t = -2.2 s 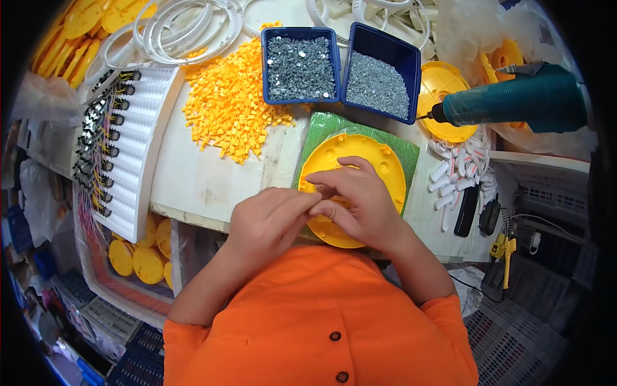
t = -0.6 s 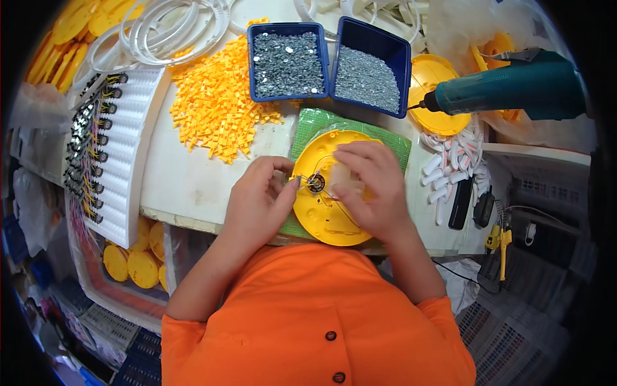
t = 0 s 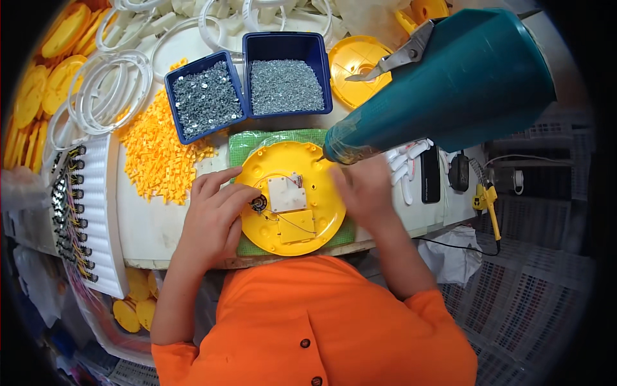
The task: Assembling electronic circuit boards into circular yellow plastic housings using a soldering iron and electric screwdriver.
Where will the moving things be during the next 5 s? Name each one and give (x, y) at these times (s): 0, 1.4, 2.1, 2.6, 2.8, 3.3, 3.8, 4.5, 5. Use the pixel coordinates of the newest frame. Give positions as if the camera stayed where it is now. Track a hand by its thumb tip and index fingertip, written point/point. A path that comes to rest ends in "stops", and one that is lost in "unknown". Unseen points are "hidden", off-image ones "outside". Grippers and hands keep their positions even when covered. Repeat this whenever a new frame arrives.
yellow housing base with electronics: (290, 198) (295, 195) (307, 182) stops
yellow housing cover with center hole: (362, 71) (362, 71) (415, 76) (319, 199) (256, 218) (166, 360) outside (104, 219) (136, 224)
white plastic ring: hidden hidden hidden hidden hidden hidden hidden outside (351, 8)
left hand: (234, 213)/(253, 194) (261, 215)/(257, 181) (233, 217)/(234, 183) (251, 192)/(286, 174) (185, 223)/(214, 200) (165, 379)/(159, 368) outside (76, 273)/(72, 251) (101, 264)/(96, 238)
right hand: (332, 175)/(339, 160) (311, 146)/(307, 133) (417, 112)/(420, 107) (410, 221)/(410, 217) (383, 75)/(375, 70) (291, 3)/(308, 4) outside outside outside

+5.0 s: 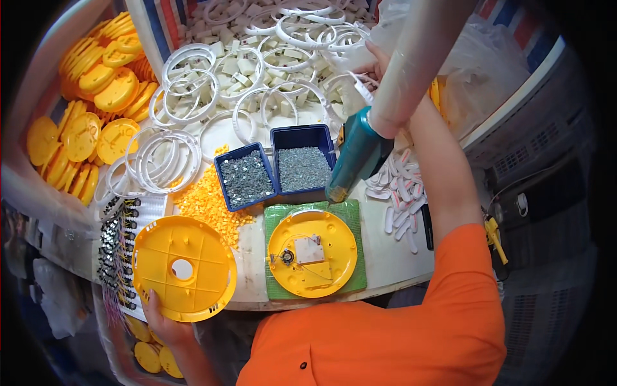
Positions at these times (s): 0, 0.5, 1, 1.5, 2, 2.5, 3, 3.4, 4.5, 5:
yellow housing base with electronics: (311, 253) (311, 253) (311, 253) (311, 253) (311, 253) (311, 253) (311, 253) (311, 253) hidden (293, 256)
yellow housing cover with center hole: (183, 269) (194, 269) (233, 275) (297, 265) (287, 271) (292, 269) (268, 275) (246, 257) (307, 263) (314, 253)
white plastic ring: (347, 96) (361, 115) (436, 152) (307, 267) (293, 275) (294, 274) (269, 278) (248, 260) (319, 263) hidden
left hand: (148, 291)/(146, 272) (154, 290)/(155, 269) (176, 281)/(189, 255) (269, 265)/(263, 239) (214, 248)/(254, 237) (235, 262)/(261, 240) (221, 261)/(224, 272) (188, 264)/(195, 245) (254, 260)/(266, 247) (276, 254)/(272, 240)
right hand: (361, 56)/(356, 73) (371, 75)/(370, 69) (473, 120)/(464, 114) (326, 230)/(325, 215) (330, 234)/(322, 221) (332, 235)/(327, 222) (311, 289)/(317, 282) (287, 307)/(280, 275) (355, 258)/(322, 255) (341, 262)/(337, 241)

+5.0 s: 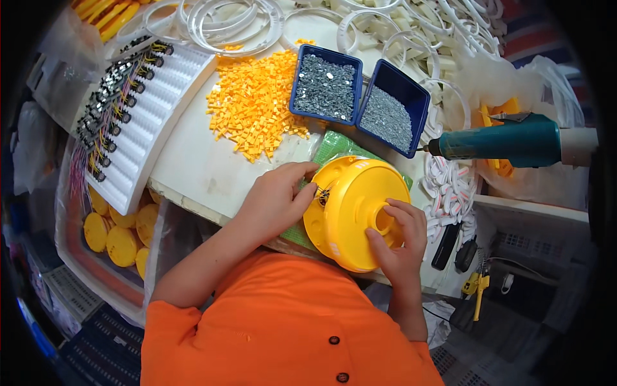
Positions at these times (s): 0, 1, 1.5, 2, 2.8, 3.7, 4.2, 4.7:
yellow housing base with electronics: (326, 198) (326, 221) (357, 213) (375, 196) (364, 249) (345, 196) stops
yellow housing cover with center hole: (370, 215) (361, 218) (357, 246) (364, 221) (350, 277) (410, 235) (409, 216) (421, 203)
white label piece with red lettering: hidden hidden (391, 214) (413, 222) (400, 271) (368, 147) stops
left hand: (312, 187)/(314, 169) (338, 207)/(329, 182) (345, 242)/(345, 199) (365, 241)/(377, 171) (345, 273)/(355, 212) (315, 163)/(332, 146) (308, 177)/(321, 143) (301, 177)/(313, 144)
right hand: (374, 233)/(388, 211) (356, 238)/(367, 219) (413, 237)/(394, 215) (425, 256)/(419, 202) (410, 274)/(412, 234) (426, 250)/(433, 219) (420, 210)/(434, 199) (401, 214)/(411, 200)

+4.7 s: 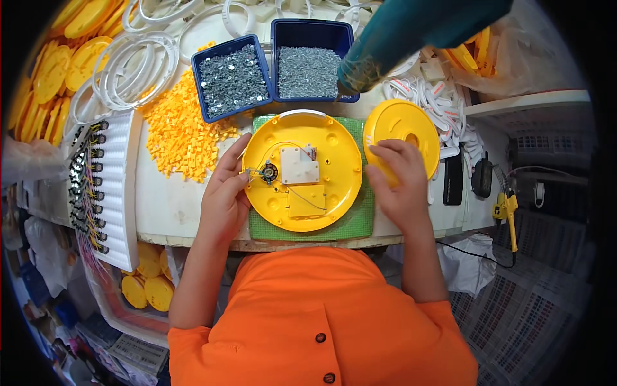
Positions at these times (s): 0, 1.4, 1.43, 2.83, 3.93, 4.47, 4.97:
yellow housing base with electronics: (302, 172) (284, 194) (284, 193) outside (314, 183) stops
white label piece with red lettering: (302, 113) (326, 131) (324, 132) outside (318, 125) (314, 127) (314, 129)
left hand: (248, 177)/(250, 137) (224, 181)/(231, 149) (223, 181)/(230, 148) outside (263, 174)/(271, 155) (264, 177)/(271, 158) (259, 181)/(264, 160)
right hand: (376, 166)/(380, 147) (337, 133)/(325, 138) (335, 134)/(324, 139) outside (338, 131)/(335, 121) (332, 131)/(327, 121) (406, 145)/(413, 126)

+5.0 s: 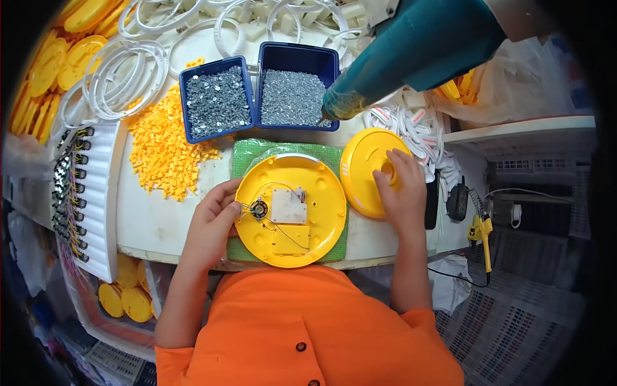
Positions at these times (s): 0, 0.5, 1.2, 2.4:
yellow housing base with electronics: (290, 210) (288, 211) (255, 223) (303, 208)
yellow housing cover with center hole: (378, 174) (368, 191) (302, 212) (319, 231)
white label piece with red lettering: (293, 155) (300, 156) hidden (360, 217)
left hand: (237, 204)/(244, 183) (240, 205)/(243, 184) (244, 205)/(257, 183) (257, 248)/(261, 189)
right hand: (382, 173)/(390, 154) (374, 201)/(380, 175) (310, 234)/(296, 210) (372, 243)/(367, 182)

